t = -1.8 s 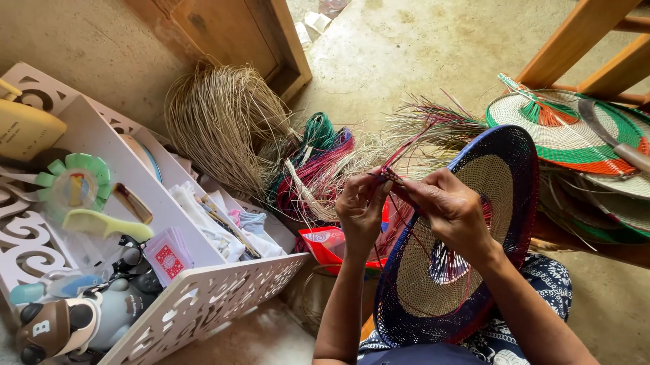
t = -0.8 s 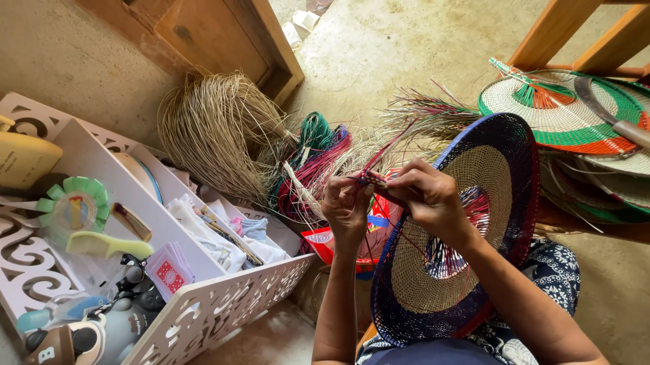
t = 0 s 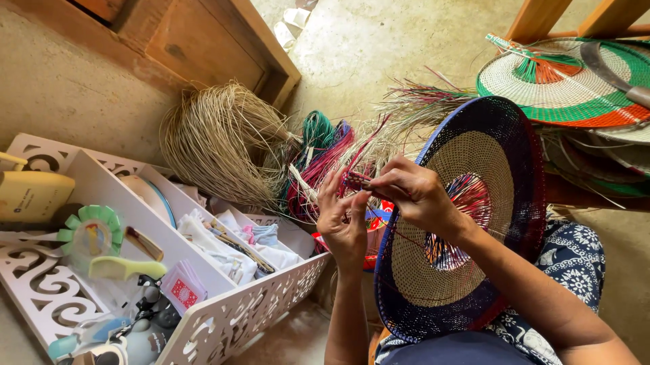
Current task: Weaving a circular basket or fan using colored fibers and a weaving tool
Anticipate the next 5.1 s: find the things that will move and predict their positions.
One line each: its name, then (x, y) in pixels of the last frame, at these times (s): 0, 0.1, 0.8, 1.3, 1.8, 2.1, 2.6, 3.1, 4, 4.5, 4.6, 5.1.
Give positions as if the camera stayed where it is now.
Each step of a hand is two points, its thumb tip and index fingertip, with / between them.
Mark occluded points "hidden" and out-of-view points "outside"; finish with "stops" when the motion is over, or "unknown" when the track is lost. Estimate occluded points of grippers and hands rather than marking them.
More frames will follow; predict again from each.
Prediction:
navy and beige round woven fan with red fiber handle: (459, 218) (460, 220) (459, 217) (457, 218) (454, 220) (454, 219) (455, 220) (446, 221) (444, 226) stops
left hand: (366, 193)/(367, 196) (371, 195)/(369, 196) (356, 188)/(351, 196) (356, 185)/(352, 194) (352, 187)/(351, 193) (356, 186)/(352, 193) (357, 184)/(356, 190) (364, 186)/(352, 194) (371, 185)/(362, 176) (369, 187)/(364, 177) (367, 184)/(364, 177) (367, 192)/(351, 177)
right hand: (371, 187)/(368, 187) (372, 189)/(368, 188) (373, 190)/(374, 186) (384, 188)/(381, 189) (388, 190)/(383, 188) (388, 192)/(383, 190) (377, 194)/(378, 186) (376, 198)/(377, 199) (375, 194)/(381, 196) (371, 209)/(380, 213) (367, 202)/(375, 209) (371, 201)/(379, 208)

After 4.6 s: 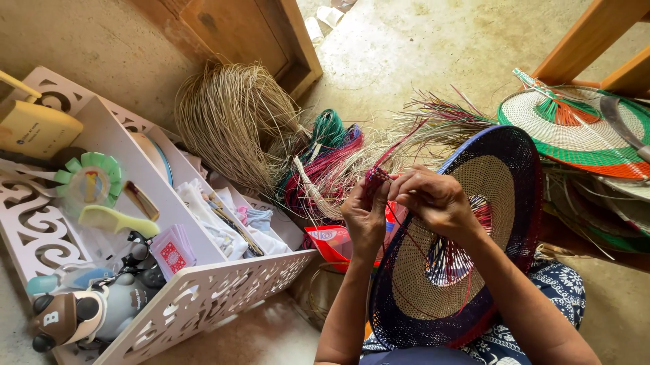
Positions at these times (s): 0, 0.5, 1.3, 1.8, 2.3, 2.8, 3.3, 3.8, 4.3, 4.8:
left hand: (390, 182)/(388, 175) (388, 190)/(375, 172) (395, 189)/(375, 169) (397, 189)/(374, 170) (391, 191)/(375, 176) (398, 188)/(375, 174) (392, 192)/(397, 191) (396, 204)/(395, 204) (381, 180)/(376, 176) (372, 176)/(360, 173)
right hand: (392, 198)/(397, 205) (393, 198)/(400, 206) (423, 190)/(424, 201) (411, 187)/(408, 190) (405, 193)/(408, 188) (405, 196)/(407, 198) (425, 184)/(424, 179) (404, 192)/(405, 184) (387, 180)/(388, 174) (393, 185)/(381, 180)

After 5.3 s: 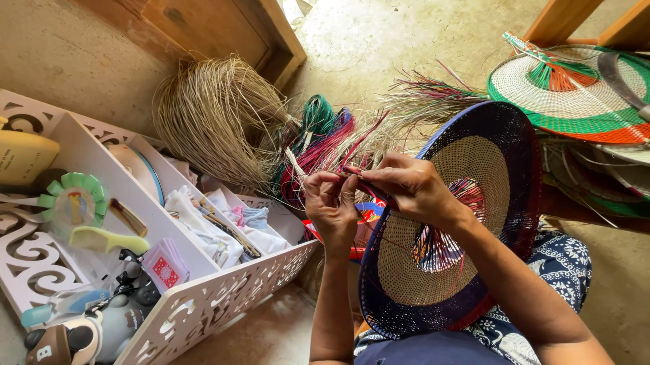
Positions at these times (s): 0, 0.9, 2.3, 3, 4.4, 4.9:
left hand: (354, 177)/(336, 180) (349, 189)/(330, 195) (350, 188)/(336, 190) (360, 187)/(355, 189) (359, 179)/(352, 183) (360, 180)/(356, 187)
right hand: (374, 182)/(356, 180) (360, 182)/(363, 191) (361, 182)/(363, 188) (357, 182)/(354, 179) (370, 186)/(373, 181) (366, 185)/(368, 179)

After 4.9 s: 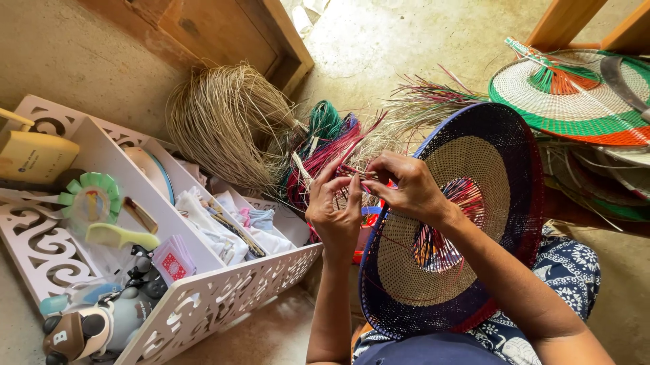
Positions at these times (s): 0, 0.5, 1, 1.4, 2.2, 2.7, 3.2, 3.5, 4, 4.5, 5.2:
navy and beige round woven fan with red fiber handle: (452, 220) (447, 224) (445, 237) (445, 239) (483, 286) (564, 320) (600, 357) outside outside outside outside
thin pointed weaving needle: hidden hidden hidden (415, 190) (459, 236) hidden hidden hidden hidden hidden outside
left hand: (357, 176)/(353, 182) (372, 175)/(352, 173) (394, 186)/(372, 165) (400, 192)/(382, 169) (439, 233)/(419, 209) outside unknown
right hand: (363, 182)/(366, 176) (394, 191)/(388, 190) (400, 195)/(402, 196) (423, 190)/(424, 195) (444, 248)/(459, 217) (544, 348)/(544, 328) outside outside outside outside outside

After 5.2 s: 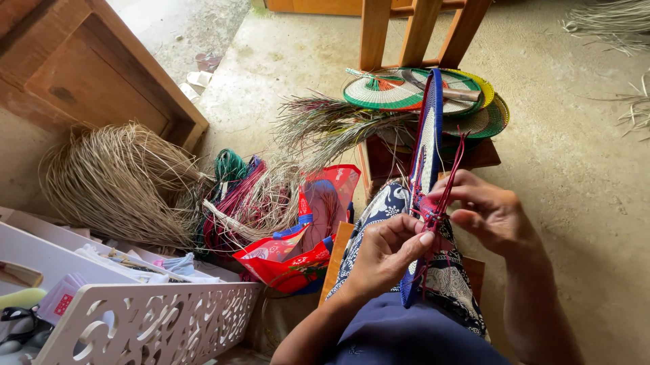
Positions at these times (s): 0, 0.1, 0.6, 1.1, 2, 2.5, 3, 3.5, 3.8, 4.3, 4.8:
navy and beige round woven fan with red fiber handle: (424, 185) (424, 186) (404, 180) (403, 179) (397, 180) (396, 179) (396, 180) (397, 180) (397, 180) (400, 180) (405, 180)
thin pointed weaving needle: (444, 167) (445, 158) (421, 141) (392, 198) hidden hidden hidden hidden hidden (445, 222) (449, 216)
left hand: (429, 237)/(427, 238) (432, 237)/(431, 242) (390, 226)/(388, 232) (378, 224)/(376, 232) (405, 217)/(392, 208) (404, 217)/(403, 213) (400, 220)/(403, 214) (401, 221)/(406, 212) (403, 216)/(403, 208) (406, 221)/(394, 204) (415, 221)/(408, 210)
right hand: (458, 217)/(431, 198) (446, 214)/(426, 205) (388, 177)/(391, 194) (393, 211)/(390, 207) (409, 205)/(401, 209) (407, 204)/(398, 210) (410, 203)/(401, 213) (409, 205)/(402, 213) (412, 205)/(401, 215) (419, 211)/(418, 214) (426, 202)/(421, 204)

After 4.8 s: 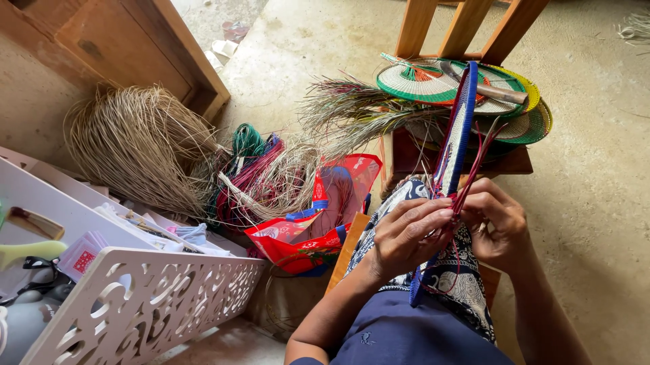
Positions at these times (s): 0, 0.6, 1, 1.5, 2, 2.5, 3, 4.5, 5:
navy and beige round woven fan with red fiber handle: (445, 181) (446, 179) (442, 177) (443, 175) (456, 192) (440, 214) (449, 170) (408, 208) (424, 204)
thin pointed weaving needle: (487, 225) (497, 192) (505, 166) (473, 137) hidden hidden hidden hidden hidden
left hand: (451, 227)/(447, 215) (431, 234)/(432, 241) (436, 234)/(437, 238) (432, 212)/(431, 218) (468, 253)/(467, 249) (448, 151)/(446, 111) (412, 132)/(424, 102) (342, 196)/(338, 195) (366, 175)/(364, 167)
right hand: (464, 207)/(457, 209) (467, 215)/(446, 191) (448, 204)/(442, 203) (443, 193)/(431, 181) (485, 130)/(479, 108) (452, 115)/(434, 124) (420, 142)/(410, 134) (349, 201)/(339, 182) unknown

